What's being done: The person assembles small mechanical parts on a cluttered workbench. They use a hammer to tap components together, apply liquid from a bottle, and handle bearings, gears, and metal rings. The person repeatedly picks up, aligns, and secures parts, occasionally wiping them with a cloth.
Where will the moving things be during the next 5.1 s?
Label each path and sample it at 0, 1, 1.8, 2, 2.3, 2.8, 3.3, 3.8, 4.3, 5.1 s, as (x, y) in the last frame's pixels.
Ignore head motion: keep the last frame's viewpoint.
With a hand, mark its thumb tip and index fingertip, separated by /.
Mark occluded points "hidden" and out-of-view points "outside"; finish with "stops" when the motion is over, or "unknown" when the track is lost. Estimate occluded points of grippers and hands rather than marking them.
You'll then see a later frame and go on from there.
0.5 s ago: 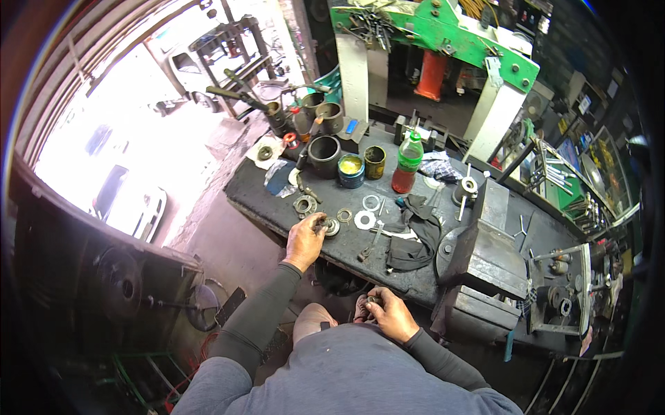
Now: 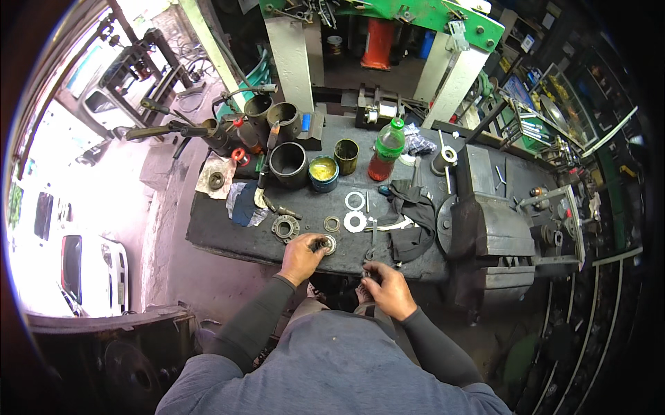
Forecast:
small dark metal gear: (318, 244) (313, 249) (313, 244) (314, 244) (303, 243) (288, 235) (295, 233) hidden hidden hidden
small dark metal ring part: (370, 274) (330, 246) (330, 242) (328, 242) hidden hidden hidden hidden hidden hidden
left hand: (325, 247)/(323, 237) (319, 254)/(323, 238) (327, 249)/(323, 240) (325, 245)/(321, 239) (309, 243)/(306, 236) (296, 237)/(294, 230) (304, 234)/(300, 228) (302, 228)/(296, 221) (347, 273)/(334, 255) (461, 314)/(447, 311)
right hand: (364, 281)/(366, 269) (327, 251)/(333, 242) (327, 250)/(329, 242) (323, 247)/(323, 238) (361, 279)/(359, 263) (409, 337)/(410, 328) (409, 358)/(414, 355) (415, 381)/(420, 379) (430, 394)/(428, 396) (522, 349)/(523, 346)

